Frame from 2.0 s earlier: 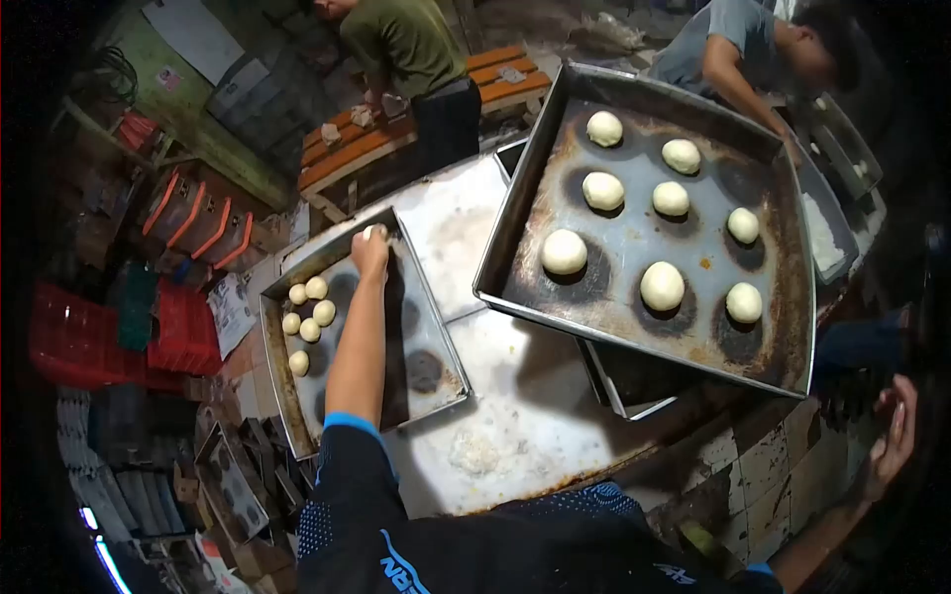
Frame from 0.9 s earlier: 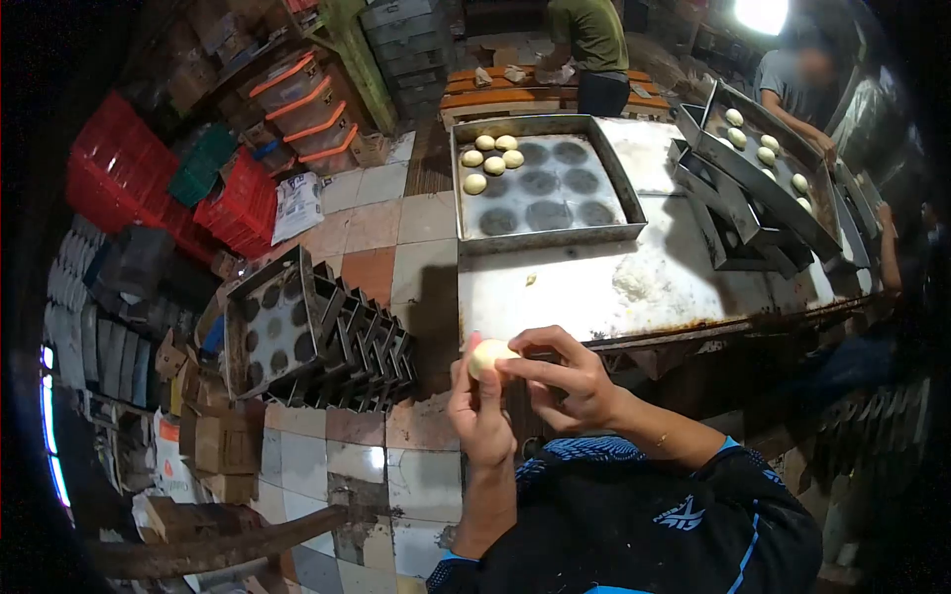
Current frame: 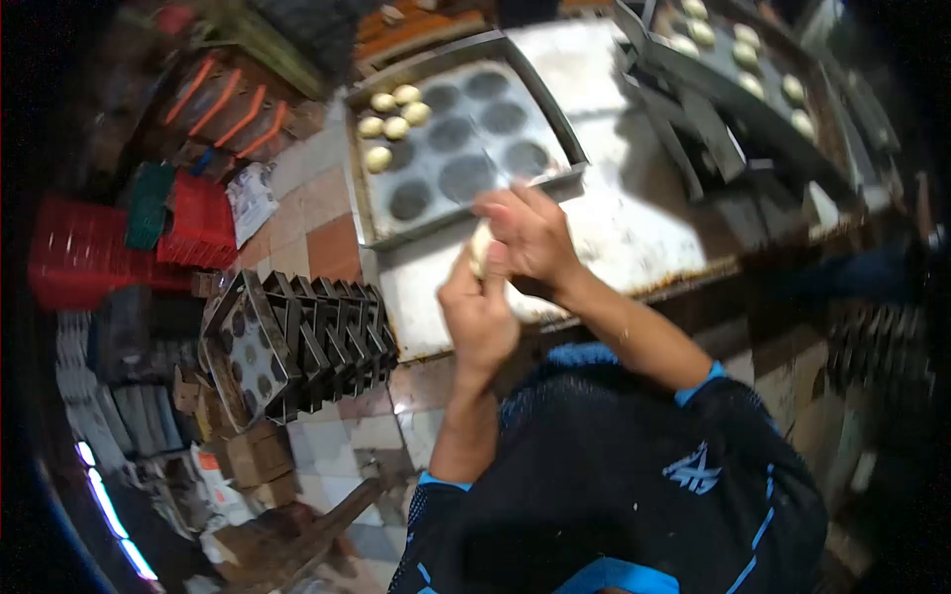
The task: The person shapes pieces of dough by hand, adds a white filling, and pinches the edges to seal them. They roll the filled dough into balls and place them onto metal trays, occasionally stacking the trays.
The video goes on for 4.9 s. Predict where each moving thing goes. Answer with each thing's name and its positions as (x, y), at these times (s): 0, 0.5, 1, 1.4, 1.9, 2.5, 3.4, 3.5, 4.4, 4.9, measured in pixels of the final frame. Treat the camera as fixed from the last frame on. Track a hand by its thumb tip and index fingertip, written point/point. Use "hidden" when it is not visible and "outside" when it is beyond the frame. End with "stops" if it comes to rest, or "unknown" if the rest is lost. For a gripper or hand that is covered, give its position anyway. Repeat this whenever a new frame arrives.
pale dough ball: (483, 248) (527, 256) (531, 241) (536, 238) (545, 200) (537, 202) (488, 181) (445, 268) (479, 432) (643, 251)
left hand: (493, 245)/(503, 238) (514, 239)/(532, 224) (516, 222)/(522, 206) (531, 213)/(530, 201) (544, 181)/(533, 169) (525, 187)/(518, 178) (512, 222)/(443, 179) (431, 310)/(404, 249) (426, 521)/(439, 480) (790, 243)/(753, 197)
right hand: (483, 217)/(482, 203) (606, 211)/(591, 200) (605, 223)/(591, 218) (606, 212)/(595, 205) (584, 207)/(552, 175) (566, 210)/(531, 176) (501, 200)/(504, 185) (466, 300)/(468, 291) (460, 502)/(441, 475) (733, 238)/(727, 220)

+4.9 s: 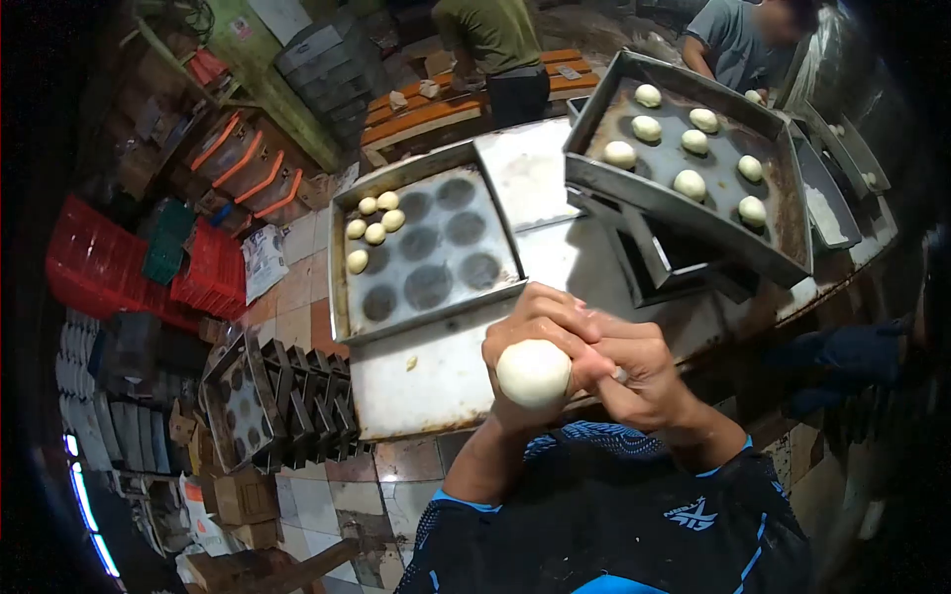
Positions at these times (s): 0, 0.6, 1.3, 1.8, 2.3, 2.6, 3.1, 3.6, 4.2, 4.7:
square metal baking tray: (423, 242) (423, 242) (423, 242) (423, 242) (423, 242) (423, 242) (423, 242) (423, 242) (400, 249) (708, 174)
pale dough ball: (533, 373) (724, 258) (746, 136) (746, 136) (746, 136) (746, 136) (746, 136) (746, 136) (746, 136) hidden
left hand: (621, 385)/(587, 341) (757, 228)/(748, 220) (564, 262)/(545, 235) (417, 431)/(403, 416) (332, 512)/(332, 510) (319, 458)/(315, 457) (407, 335)/(398, 327) (286, 344)/(279, 328) (300, 325)/(301, 291) (527, 228)/(531, 214)
right hand: (575, 376)/(564, 362) (747, 204)/(742, 169) (745, 100)/(739, 78) (553, 353)/(542, 351) (557, 351)/(556, 339) (561, 348)/(563, 348) (745, 160)/(738, 154) (583, 222)/(575, 198) (500, 251)/(482, 221) (859, 241)/(848, 240)

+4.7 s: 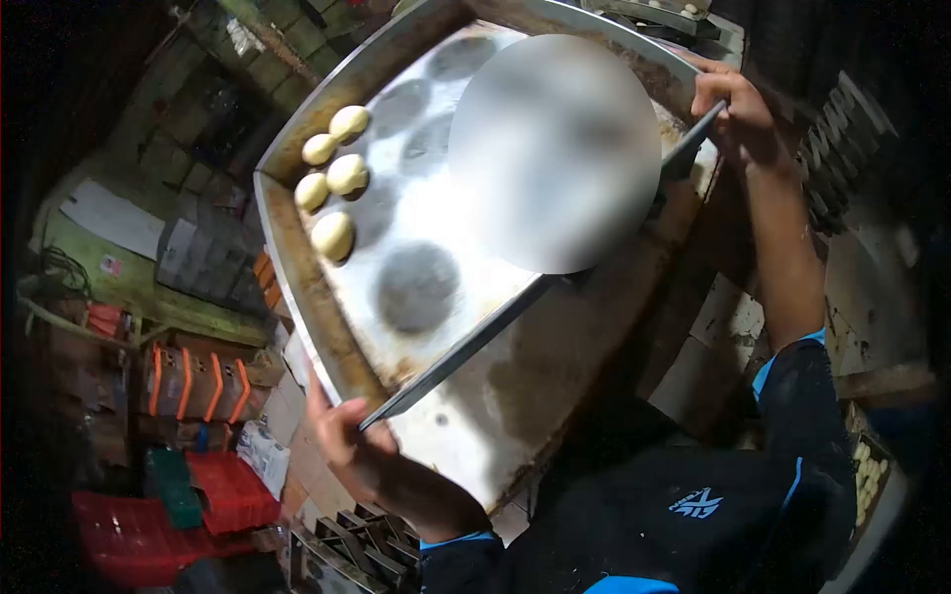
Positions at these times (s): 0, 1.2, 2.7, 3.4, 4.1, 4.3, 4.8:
square metal baking tray: (468, 193) (485, 120) stops
pale dough ball: (333, 235) (377, 139) (432, 523) (416, 450) (389, 482) (375, 537) outside
left hand: (333, 405)/(337, 380) (403, 150)/(372, 148) (411, 522)/(430, 502) (403, 452)/(409, 434) (393, 478)/(394, 454) (368, 538)/(367, 514) outside
right hand: (696, 89)/(684, 99) (770, 264)/(760, 255) (431, 483)/(430, 476) (506, 422)/(497, 420) (426, 507)/(391, 488) (396, 541)/(367, 530) outside

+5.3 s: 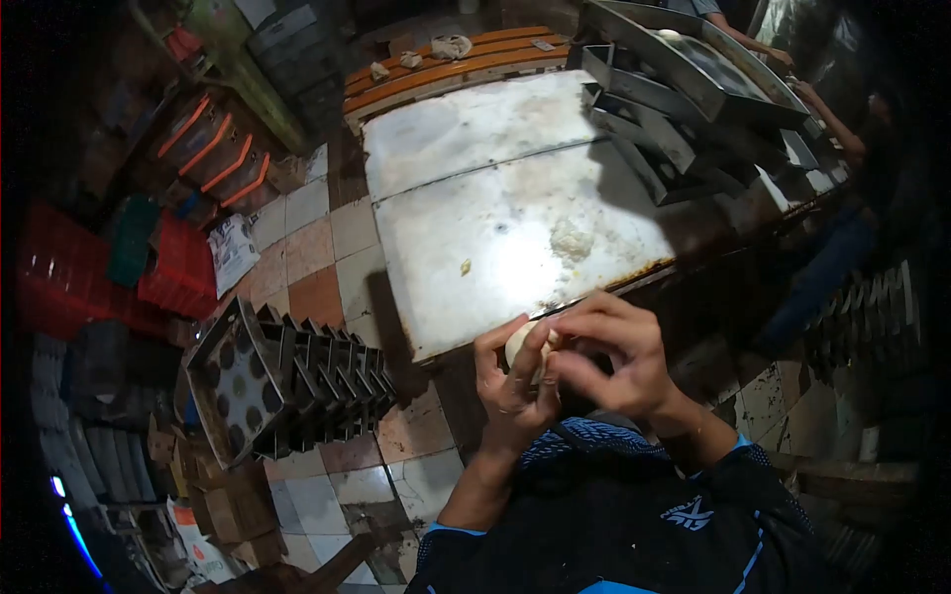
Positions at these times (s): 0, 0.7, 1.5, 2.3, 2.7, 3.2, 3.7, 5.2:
pale dough ball: (528, 347) (818, 246) (715, 25) (704, 48) (700, 58) stops
pale dough ball: (664, 38) (664, 38) (664, 38) (697, 16) (784, 194) (722, 227) (525, 264) (671, 252)
left hand: (569, 360)/(547, 326) (844, 281)/(803, 182) (697, 98)/(680, 68) (667, 116)/(657, 98) (780, 208)/(773, 176) (729, 224)/(731, 223) (513, 263)/(514, 247) (687, 260)/(656, 235)
right hand: (554, 364)/(554, 328) (822, 267)/(834, 242) (714, 9)/(708, 13) (700, 19)/(680, 0) (806, 190)/(785, 168) (750, 194)/(724, 195) (591, 238)/(582, 227) (686, 254)/(682, 243)

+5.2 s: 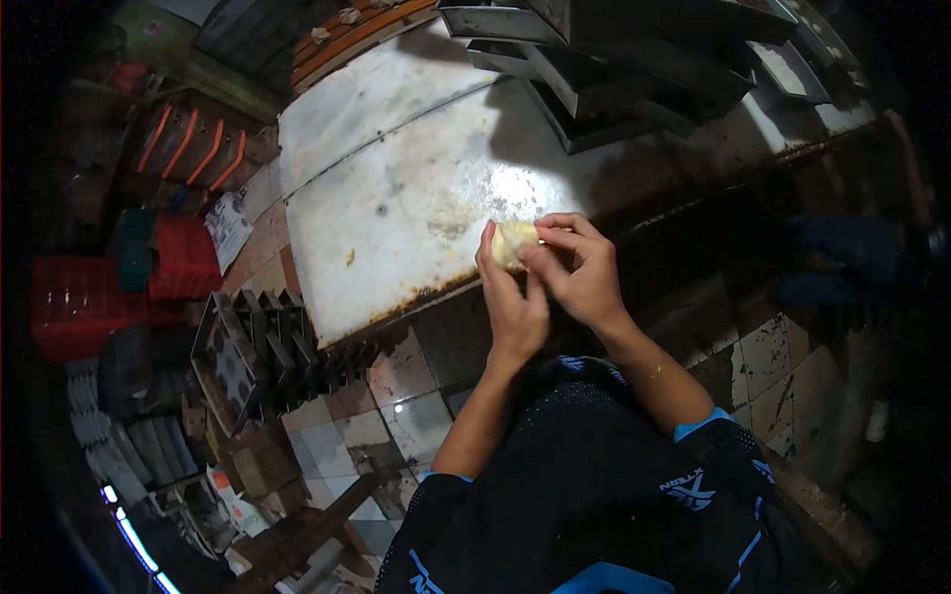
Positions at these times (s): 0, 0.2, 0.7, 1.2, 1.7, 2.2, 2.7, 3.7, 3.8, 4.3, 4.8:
pale dough ball: (514, 245) (504, 258) (312, 388) (229, 395) (317, 225) outside outside stops
pale dough ball: outside outside outside outside outside outside outside (262, 408) (276, 410) (380, 329) (380, 222)
left hand: (531, 258)/(494, 224) (536, 297)/(474, 240) (357, 389)/(292, 362) (232, 421)/(207, 375) (370, 159)/(356, 196) (596, 49)/outside (590, 40)/outside (260, 416)/(240, 359) (266, 409)/(261, 364) (346, 326)/(372, 310) (357, 217)/(374, 201)
right hand: (528, 251)/(531, 232) (529, 276)/(531, 259) (317, 415)/(303, 388) (257, 410)/(230, 395) (385, 189)/(351, 142) outside outside (242, 408)/(242, 385) (260, 399)/(261, 394) (361, 280)/(365, 277) (467, 215)/(462, 211)

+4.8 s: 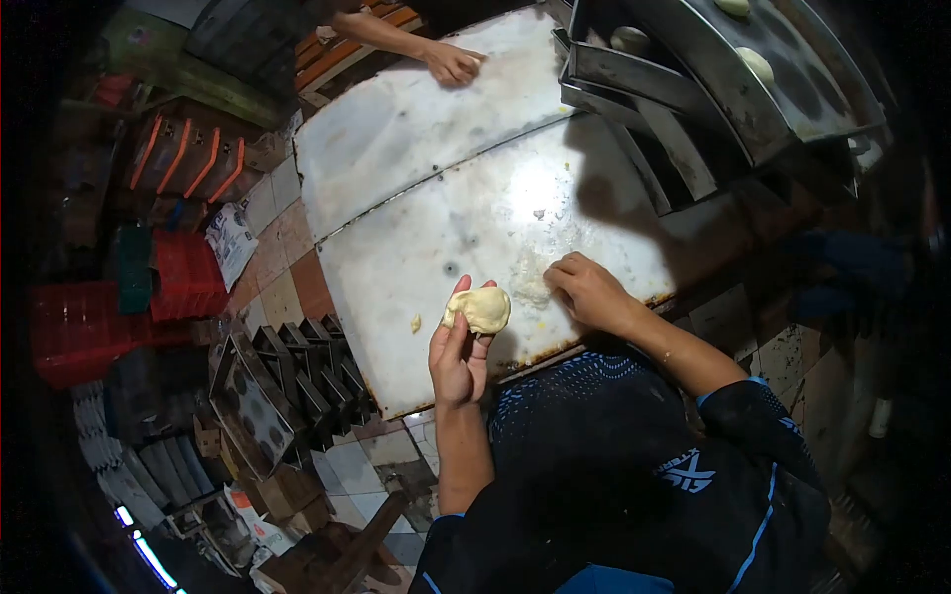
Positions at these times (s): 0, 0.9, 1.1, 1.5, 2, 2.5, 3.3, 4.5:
pale dough ball: (478, 309) (462, 314) (438, 378) (386, 517) (401, 564) (505, 528) hidden hidden
left hand: (458, 312)/(467, 282) (452, 322)/(459, 293) (413, 397)/(414, 359) (403, 553)/(358, 507) (427, 561)/(392, 565) (533, 567)/(503, 528) (845, 242)/(843, 221) (545, 318)/(550, 312)
right hand: (564, 288)/(558, 282) (500, 366)/(466, 326) (464, 380)/(456, 362) (398, 543)/(395, 539) (408, 589)/(397, 580) (542, 545)/(532, 548) (869, 248)/(877, 217) (649, 432)/(668, 436)

